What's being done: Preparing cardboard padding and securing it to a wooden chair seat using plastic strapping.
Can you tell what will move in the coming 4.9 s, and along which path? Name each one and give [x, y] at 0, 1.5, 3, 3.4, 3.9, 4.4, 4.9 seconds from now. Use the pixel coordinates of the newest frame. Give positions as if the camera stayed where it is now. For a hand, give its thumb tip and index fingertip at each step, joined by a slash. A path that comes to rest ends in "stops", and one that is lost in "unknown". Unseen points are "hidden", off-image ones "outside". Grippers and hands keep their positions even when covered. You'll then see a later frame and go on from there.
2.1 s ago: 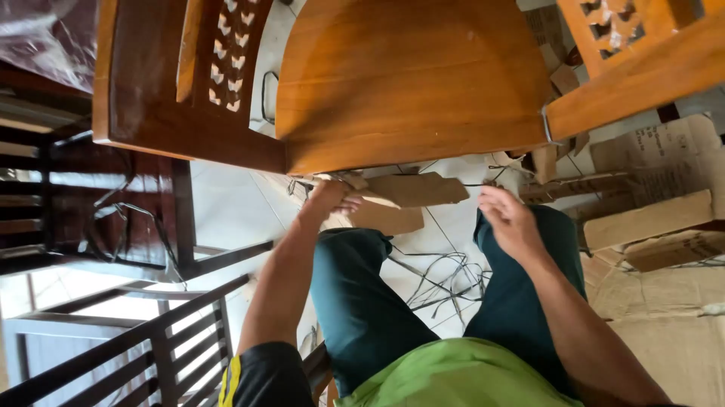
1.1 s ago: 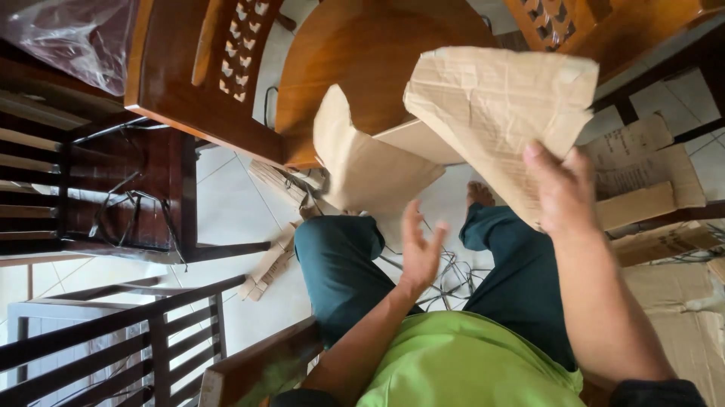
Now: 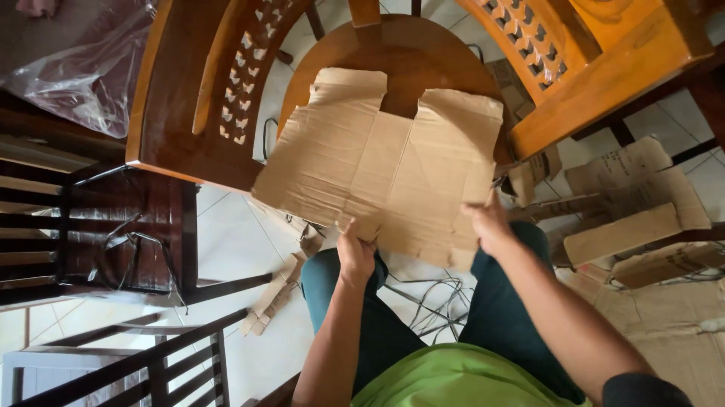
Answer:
rounded cardboard sheet: [385, 164] [378, 75] stops
rectangular creased cardboard sheet: [623, 226] [623, 226] [623, 226] [623, 226] [623, 226] [644, 220] [640, 237]
left hand: [355, 217]/[361, 215] [334, 126]/[341, 130] [340, 234]/[342, 236] [322, 254]/[318, 252] [317, 250]/[311, 255] [325, 245]/[318, 249] [330, 247]/[322, 249]
right hand: [455, 203]/[480, 184] [424, 116]/[407, 93] [427, 207]/[420, 165] [505, 201]/[498, 191] [565, 246]/[615, 259] [559, 233]/[599, 218] [616, 282]/[617, 268]

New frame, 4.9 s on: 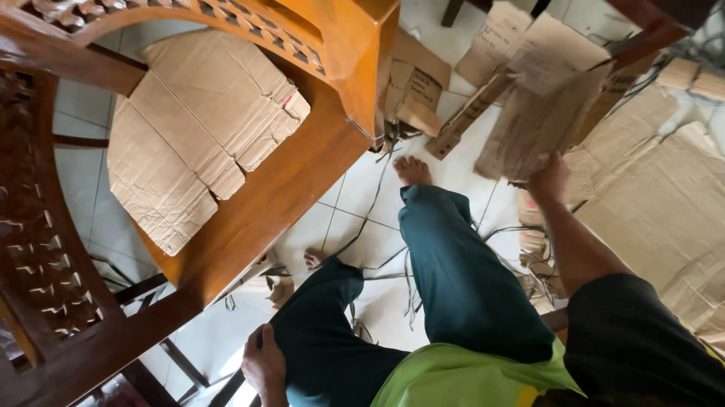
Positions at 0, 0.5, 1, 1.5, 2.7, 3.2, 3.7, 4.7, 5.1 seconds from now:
rectangular creased cardboard sheet: [542, 119] [598, 125] [370, 213] [333, 213] [310, 289] [235, 226] [252, 200] [254, 181] [253, 180]
left hand: [265, 327]/[265, 327] [283, 319]/[267, 302] [367, 320]/[365, 316] [243, 361]/[265, 352] [252, 394]/[230, 369] [194, 327]/[168, 312] [225, 297]/[210, 294] [208, 298]/[199, 292] [210, 295]/[208, 294]
right hand: [546, 172]/[541, 155] [616, 141]/[622, 134] outside [465, 188]/[520, 151] [432, 204]/[438, 186] [363, 177]/[366, 151] [359, 154]/[363, 131] [378, 140]/[384, 142] [377, 140]/[384, 144]

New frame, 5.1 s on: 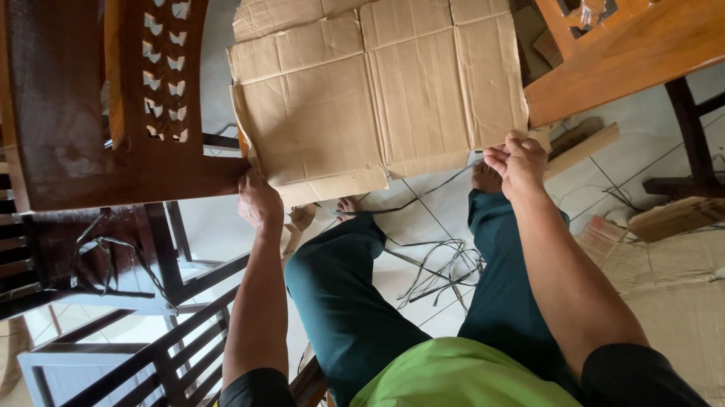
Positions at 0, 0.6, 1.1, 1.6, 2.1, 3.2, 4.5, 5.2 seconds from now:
rectangular creased cardboard sheet: [374, 96] [374, 100] [377, 101] [376, 102] [373, 106] [372, 112] stops
left hand: [259, 180]/[258, 177] [267, 177]/[266, 163] [261, 178]/[254, 166] [263, 175]/[256, 173] [235, 179]/[225, 182] [234, 159]/[244, 162] [236, 161]/[240, 161] [251, 188]/[262, 196]

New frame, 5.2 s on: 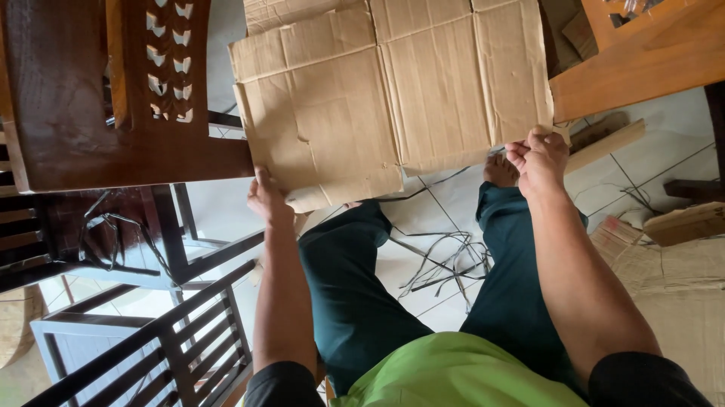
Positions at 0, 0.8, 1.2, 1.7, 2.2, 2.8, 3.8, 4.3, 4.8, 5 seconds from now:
rectangular creased cardboard sheet: [387, 96] [390, 96] [389, 96] [393, 87] [390, 88] [386, 87] [380, 81] stops
left hand: [259, 168]/[270, 177] [261, 159]/[275, 178] [261, 156]/[273, 178] [258, 150]/[280, 172] [268, 159]/[278, 179] [262, 156]/[276, 167] unknown
right hand: [536, 128]/[543, 133] [541, 126]/[543, 133] [537, 125]/[543, 135] [540, 121]/[540, 131] [540, 121]/[539, 132] [544, 123]/[536, 136] [540, 178]/[538, 172] [574, 210]/[571, 202] [591, 211]/[591, 205] [590, 214]/[587, 210]

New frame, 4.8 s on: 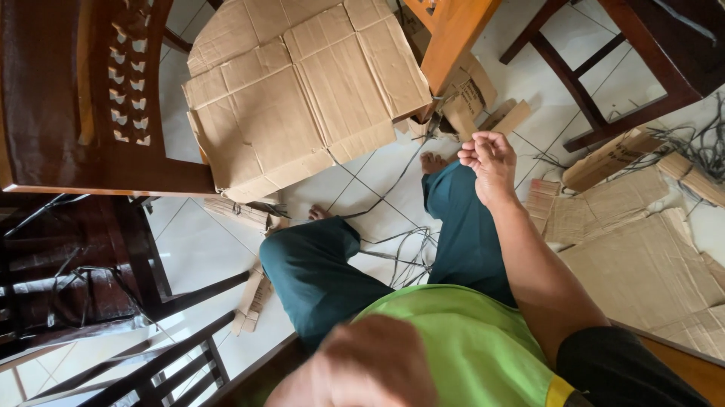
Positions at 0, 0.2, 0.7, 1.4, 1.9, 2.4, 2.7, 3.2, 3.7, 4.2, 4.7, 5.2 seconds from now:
dark plastic strap: [383, 198] [383, 198] [383, 198] [383, 198] [383, 198] [387, 186] [393, 158] [414, 228] [420, 192] [403, 187] [388, 155] [388, 161]
left hand: outside [360, 324]/[356, 317] [300, 254]/[310, 260] [295, 231]/[269, 235] [288, 220]/[273, 228] [288, 217]/[274, 222] [287, 220]/[275, 224] [405, 238]/[388, 197] [358, 231]/[357, 240] [312, 225]/[315, 224] [315, 227]/[316, 223] [326, 232]/[321, 223]
right hand: [478, 139]/[476, 135] [476, 139]/[474, 138] [485, 142]/[482, 137] [438, 151]/[437, 151] [422, 159]/[432, 149] [442, 121]/[435, 126] [501, 87]/[488, 85] [446, 169]/[436, 170] [517, 126]/[517, 123] [515, 126]/[510, 120] [474, 146]/[475, 137] [464, 149]/[471, 136]

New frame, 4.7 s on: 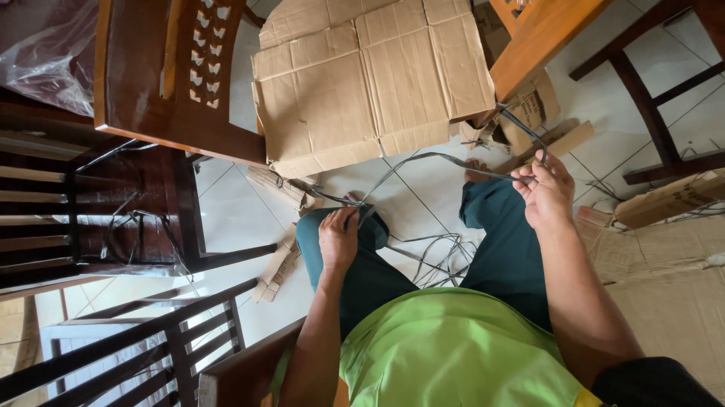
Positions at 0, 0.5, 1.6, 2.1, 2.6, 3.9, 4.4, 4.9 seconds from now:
dark plastic strap: [436, 156] [434, 162] [434, 232] [434, 232] [434, 232] [434, 232] [423, 151] [413, 81]
carved round-backed wooden chair: [199, 85] [199, 85] [199, 85] outside outside outside outside outside
left hand: [355, 215]/[356, 210] [364, 221]/[361, 211] [308, 199]/[295, 192] outside outside outside outside outside

